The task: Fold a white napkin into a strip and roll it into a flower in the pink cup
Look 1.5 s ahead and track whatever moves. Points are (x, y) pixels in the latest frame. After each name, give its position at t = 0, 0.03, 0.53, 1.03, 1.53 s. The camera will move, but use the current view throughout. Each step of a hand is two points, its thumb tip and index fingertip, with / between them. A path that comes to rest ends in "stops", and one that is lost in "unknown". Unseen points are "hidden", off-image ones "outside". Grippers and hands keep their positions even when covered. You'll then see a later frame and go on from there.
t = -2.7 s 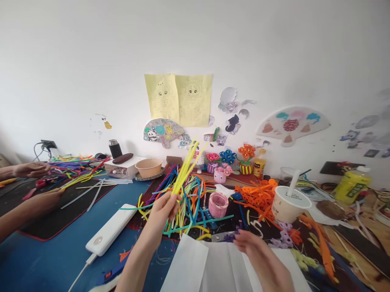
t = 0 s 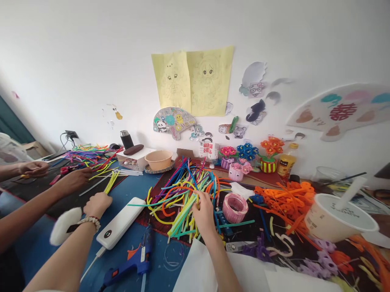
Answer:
small bunch of yellow pipe cleaners: (110, 184) (109, 185) (102, 200) stops
bundle of blue, magenta and green pipe cleaners: (175, 173) (175, 173) (180, 170) (175, 160) (164, 147)
left hand: (116, 187)/(110, 184) (116, 187)/(110, 184) (181, 174)/(178, 169) (177, 167)/(174, 164) (168, 149)/(166, 148)

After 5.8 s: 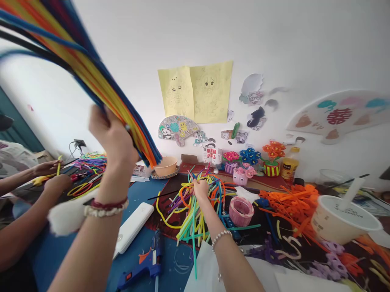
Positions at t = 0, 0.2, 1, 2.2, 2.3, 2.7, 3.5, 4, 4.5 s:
bundle of blue, magenta and green pipe cleaners: (104, 85) (172, 162) (227, 201) (233, 206) (234, 206) (242, 203) (232, 215) stops
bunch of orange and yellow pipe cleaners: (101, 91) (167, 157) (220, 196) (224, 201) (225, 201) (233, 198) (219, 210) stops
left hand: (122, 113)/(130, 119) (168, 143)/(168, 154) (227, 191)/(226, 192) (222, 196)/(218, 203) (224, 196)/(220, 203) (224, 208)/(220, 223) (220, 200)/(214, 208) (224, 204)/(221, 209) (227, 208)/(221, 212)
right hand: (191, 178)/(193, 177) (194, 172)/(194, 174) (222, 199)/(225, 182) (225, 201)/(230, 186) (228, 199)/(232, 188) (237, 194)/(238, 192) (222, 211)/(223, 197) (220, 212)/(219, 195) (232, 204)/(221, 192)

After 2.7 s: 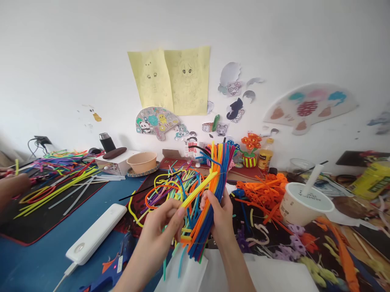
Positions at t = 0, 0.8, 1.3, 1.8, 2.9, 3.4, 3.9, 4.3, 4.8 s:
bundle of blue, magenta and green pipe cleaners: (213, 199) (200, 212) (199, 213) (198, 214) (199, 216) stops
bunch of orange and yellow pipe cleaners: (202, 195) (185, 209) (186, 210) (185, 211) (186, 212) (185, 210) (183, 210) (180, 217) (180, 214)
left hand: (187, 208)/(185, 224) (186, 199)/(181, 207) (190, 203)/(189, 207) (195, 206)/(189, 210) (195, 207)/(191, 205) (189, 209)/(188, 215) (191, 206)/(191, 205) (190, 206)/(192, 203) (193, 212)/(189, 205)
right hand: (208, 190)/(210, 187) (188, 210)/(194, 194) (186, 212)/(190, 191) (201, 201)/(194, 189) (198, 202)/(195, 190) (198, 202)/(194, 192) (194, 204)/(197, 189) stops

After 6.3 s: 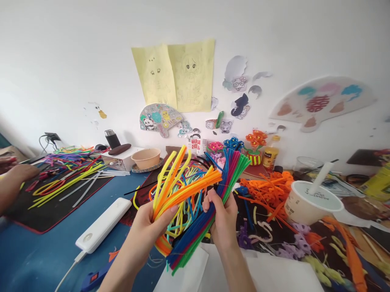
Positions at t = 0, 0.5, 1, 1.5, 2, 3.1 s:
bundle of blue, magenta and green pipe cleaners: (214, 204) (227, 204) (215, 205) (211, 204) (208, 210) (163, 163)
bunch of orange and yellow pipe cleaners: (166, 203) (56, 193) (76, 189) (82, 188) (40, 225) (40, 225)
left hand: (180, 205)/(165, 221) (109, 190)/(88, 218) unknown
right hand: (212, 189)/(215, 193) (226, 187)/(229, 198) (212, 191)/(215, 199) (208, 191)/(212, 198) (204, 192)/(208, 202) (206, 191)/(207, 182)

